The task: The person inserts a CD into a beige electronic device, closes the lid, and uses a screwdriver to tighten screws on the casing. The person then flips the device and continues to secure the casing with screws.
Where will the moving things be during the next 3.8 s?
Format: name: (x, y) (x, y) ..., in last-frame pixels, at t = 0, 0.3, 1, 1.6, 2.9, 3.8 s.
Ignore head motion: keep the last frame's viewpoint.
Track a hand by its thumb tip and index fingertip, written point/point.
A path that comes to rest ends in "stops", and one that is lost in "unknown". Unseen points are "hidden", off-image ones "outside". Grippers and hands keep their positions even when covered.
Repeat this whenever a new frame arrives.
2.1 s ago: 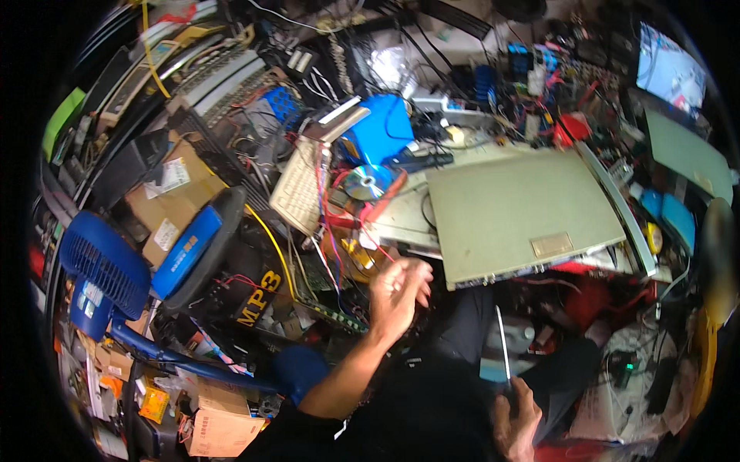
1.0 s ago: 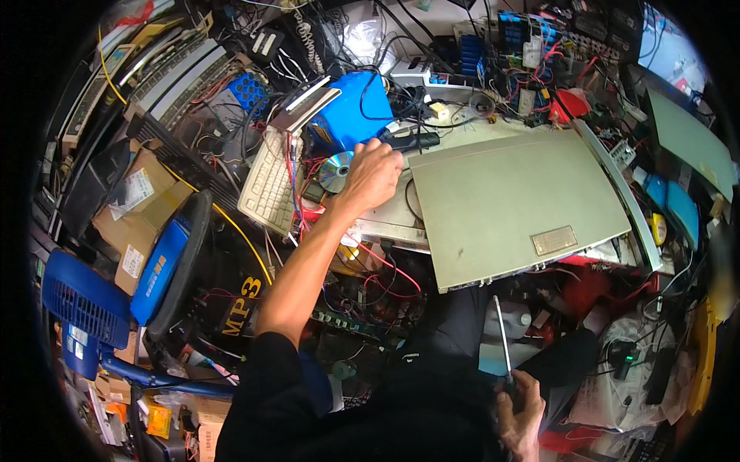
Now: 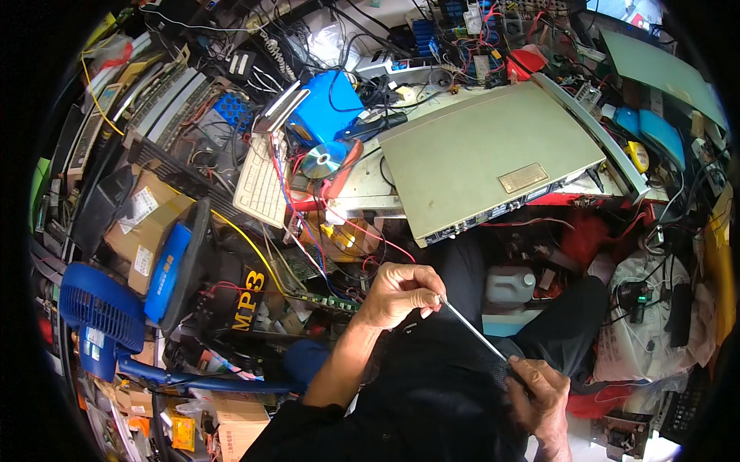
green-handled screwdriver: (487, 343) (508, 349) (557, 262) (561, 258) (569, 262) (566, 255)
left hand: (437, 298)/(437, 295) (465, 300)/(464, 298) (523, 202)/(531, 197) (534, 214)/(550, 209) (554, 216)/(557, 218) (556, 212)/(552, 225)
right hand: (511, 380)/(515, 360) (523, 383)/(530, 362) (564, 300)/(575, 286) (581, 281)/(564, 289) (613, 307)/(582, 307) (594, 302)/(582, 306)

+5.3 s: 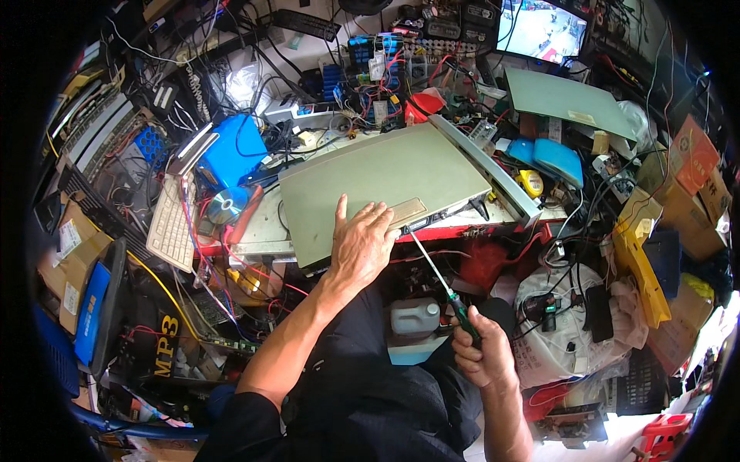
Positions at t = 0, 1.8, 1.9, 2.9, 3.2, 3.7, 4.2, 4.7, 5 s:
beige electronic device: (382, 191) (382, 191) (382, 191) (382, 191) (381, 193) (371, 190) (345, 237) (334, 238) (332, 237)
green-handled screwdriver: (445, 286) (441, 289) (431, 297) (454, 320) (495, 293) (516, 292) (505, 314) (483, 305) (478, 295)
left hand: (393, 231)/(389, 211) (296, 226)/(298, 223) (306, 236)/(309, 232) (389, 260)/(404, 264) (376, 214)/(405, 234) (343, 198)/(362, 205) (274, 254)/(301, 255) (262, 242)/(285, 241) (263, 241)/(285, 244)
right hand: (478, 308)/(459, 322) (457, 335)/(457, 318) (449, 341)/(450, 322) (464, 357)/(466, 338) (498, 345)/(498, 326) (518, 345)/(514, 325) (516, 355)/(512, 342) (500, 334)/(502, 317) (497, 324)/(500, 305)

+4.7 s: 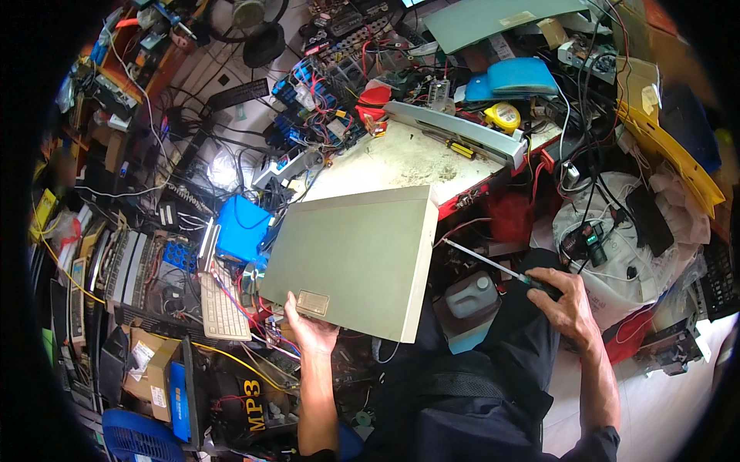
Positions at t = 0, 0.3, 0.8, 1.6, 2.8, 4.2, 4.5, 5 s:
green-handled screwdriver: (505, 270) (497, 262) (500, 250) (506, 230) (507, 235) (509, 241) stops
right hand: (534, 295)/(533, 274) (528, 285)/(525, 262) (543, 268)/(538, 238) (563, 216)/(558, 209) (559, 224)/(562, 210) (564, 235)/(563, 222) (566, 231)/(559, 226) (555, 229)/(554, 232)

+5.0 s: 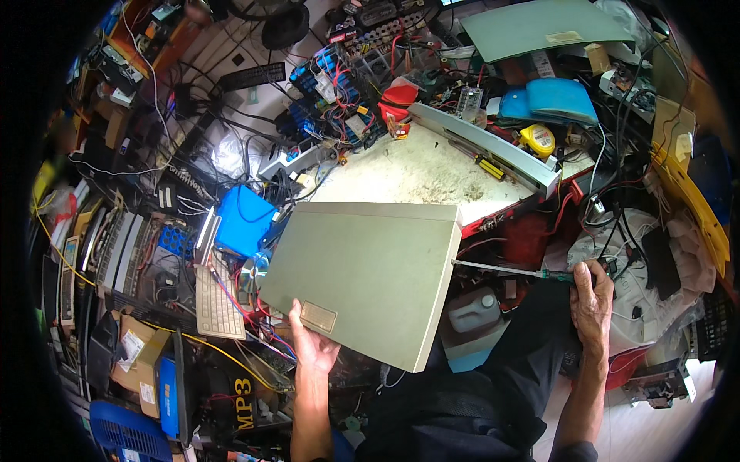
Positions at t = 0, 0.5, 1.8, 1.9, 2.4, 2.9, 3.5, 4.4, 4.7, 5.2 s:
beige electronic device: (362, 278) (360, 279) (366, 236) stops
green-handled screwdriver: (526, 271) (521, 275) (522, 226) (521, 228) (525, 223) (521, 224) (523, 227) (506, 294) (411, 335) (338, 344)
left hand: (292, 301)/(322, 296) (294, 302)/(322, 299) (311, 263)/(308, 259) (352, 243)/(352, 231) (451, 209)/(455, 207) (462, 213)/(464, 209) (461, 215)/(463, 214) (434, 165)/(423, 161) (325, 203)/(335, 208) (341, 307)/(342, 293)
right hand: (577, 267)/(573, 267) (580, 268)/(573, 278) (575, 224)/(569, 224) (564, 225)/(564, 230) (583, 215)/(571, 215) (573, 207)/(563, 214) (571, 219)/(561, 218) (554, 334)/(529, 314) (409, 390)/(401, 370) (336, 367)/(333, 362)

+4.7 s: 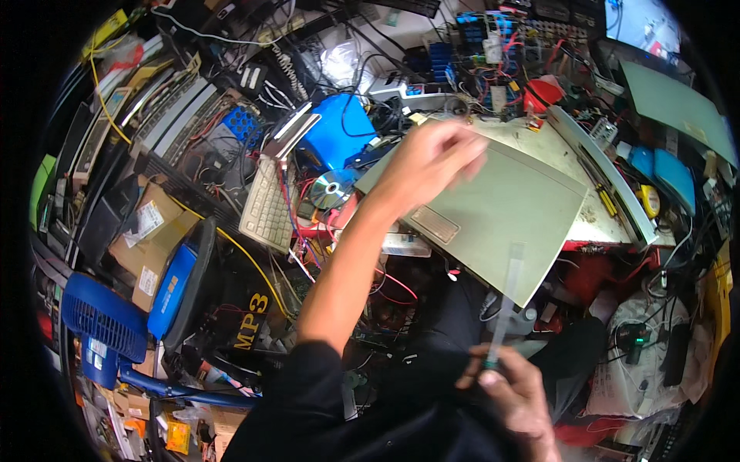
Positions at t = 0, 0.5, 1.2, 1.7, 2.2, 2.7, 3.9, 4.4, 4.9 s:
green-handled screwdriver: (503, 321) (401, 299) (382, 293) (367, 289) (370, 287) (378, 288) (389, 285) (388, 286) (394, 285)
left hand: (478, 155)/(480, 164) (423, 263)/(427, 249) (393, 269)/(393, 242) (331, 334)/(316, 312) (334, 324)/(325, 317) (322, 307)/(349, 321) (345, 317)/(356, 328) (363, 325)/(356, 315) (350, 307)/(371, 327)
right hand: (481, 375)/(474, 352) (387, 322)/(384, 316) (370, 312)/(361, 299) (346, 294)/(353, 299) (352, 299)/(346, 292) (376, 285)/(366, 275) (359, 297)/(370, 296) (361, 294)/(372, 304) (371, 297)/(372, 298)

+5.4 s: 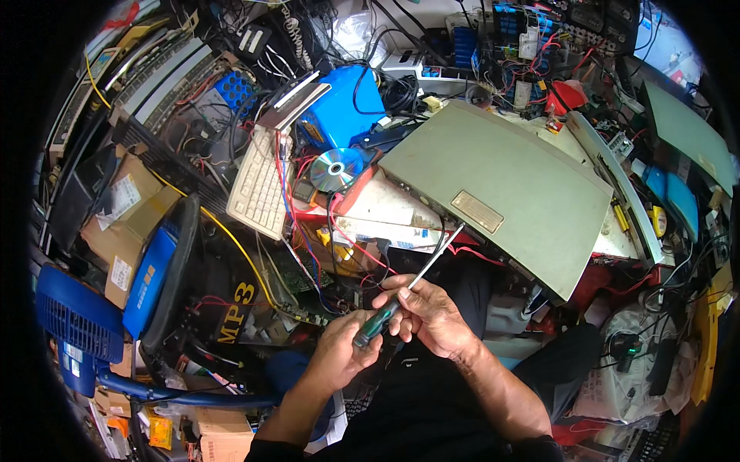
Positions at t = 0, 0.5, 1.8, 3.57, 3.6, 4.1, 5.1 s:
green-handled screwdriver: (408, 288) (408, 284) (504, 324) (571, 290) (570, 290) (563, 289) (564, 289)
left hand: (356, 312)/(378, 319) (369, 296)/(388, 309) (453, 220)/(456, 235) (501, 285)/(492, 284) (511, 289)/(504, 291) (515, 287)/(510, 290) (591, 194)/(585, 175)
right hand: (399, 290)/(388, 285) (422, 260)/(408, 263) (495, 329)/(477, 338) (571, 250)/(554, 268) (569, 250)/(553, 268) (563, 247)/(550, 272) (562, 257)/(546, 280)

